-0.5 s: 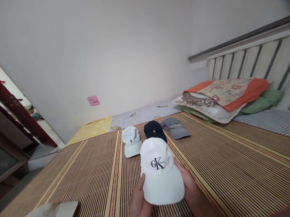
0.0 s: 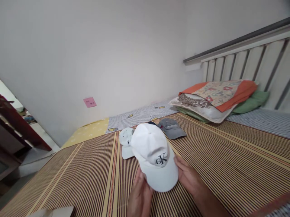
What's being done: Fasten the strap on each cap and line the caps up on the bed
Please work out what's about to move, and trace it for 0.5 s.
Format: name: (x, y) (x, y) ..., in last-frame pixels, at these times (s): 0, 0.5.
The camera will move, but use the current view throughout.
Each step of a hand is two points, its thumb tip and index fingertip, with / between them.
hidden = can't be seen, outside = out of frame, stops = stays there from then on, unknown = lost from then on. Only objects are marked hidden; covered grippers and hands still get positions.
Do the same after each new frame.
left hand: (142, 171)/(141, 162) (150, 173)/(156, 171)

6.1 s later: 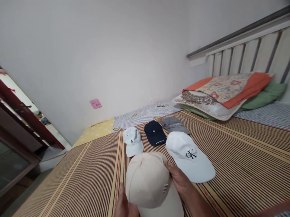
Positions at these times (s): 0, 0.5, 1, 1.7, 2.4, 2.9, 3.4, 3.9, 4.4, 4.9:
beige cap with metal buckle: (151, 185) (143, 169) (148, 183) (152, 193) (152, 201) (152, 202) (150, 204) (150, 206) (146, 204) (146, 202)
left hand: (122, 181)/(135, 176) (122, 165)/(124, 157) (125, 170)/(131, 170) (124, 171)/(124, 175) (135, 187)/(137, 175) (137, 186)/(139, 177) (137, 185)/(134, 175) (142, 177)/(138, 179) (138, 182)/(139, 184) (134, 181)/(134, 184)
right hand: (163, 161)/(157, 160) (164, 161)/(158, 154) (163, 167)/(159, 164) (173, 162)/(165, 164) (158, 169)/(157, 171) (156, 167)/(155, 171) (151, 168)/(153, 177) (143, 189)/(141, 184) (143, 177)/(142, 181) (145, 177)/(150, 185)

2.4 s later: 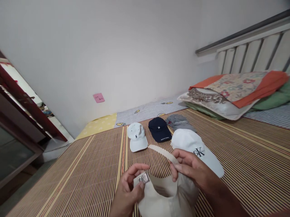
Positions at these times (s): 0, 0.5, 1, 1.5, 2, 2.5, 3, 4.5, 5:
beige cap with metal buckle: (167, 196) (168, 197) (166, 199) (164, 201) (161, 199) (161, 196) (162, 198) (168, 202) (169, 201)
left hand: (147, 181)/(147, 169) (150, 180)/(150, 171) (150, 179)/(145, 169) (155, 171)/(149, 173) (151, 176)/(150, 178) (147, 175)/(145, 178) (149, 177)/(151, 182) (159, 172)/(154, 177) (154, 173)/(153, 187)
right hand: (172, 164)/(170, 166) (171, 161)/(169, 165) (166, 162)/(167, 171) (157, 183)/(154, 178) (158, 171)/(155, 175) (160, 171)/(163, 179) (163, 176)/(171, 184) (161, 170)/(165, 177) (164, 168)/(163, 169)

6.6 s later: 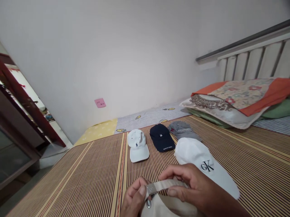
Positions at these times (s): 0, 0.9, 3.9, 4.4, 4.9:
beige cap with metal buckle: (167, 204) (173, 208) (176, 212) (178, 214) (173, 211)
left hand: (144, 183)/(147, 197) (158, 201)/(150, 192) unknown
right hand: (166, 192)/(159, 185) (167, 190)/(162, 187) (169, 206)/(171, 201) (171, 201)/(173, 198) (170, 179)/(164, 183)

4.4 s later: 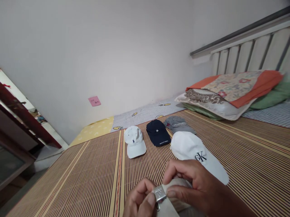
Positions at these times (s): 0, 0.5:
right hand: (166, 193)/(167, 189) (164, 172)/(159, 176)

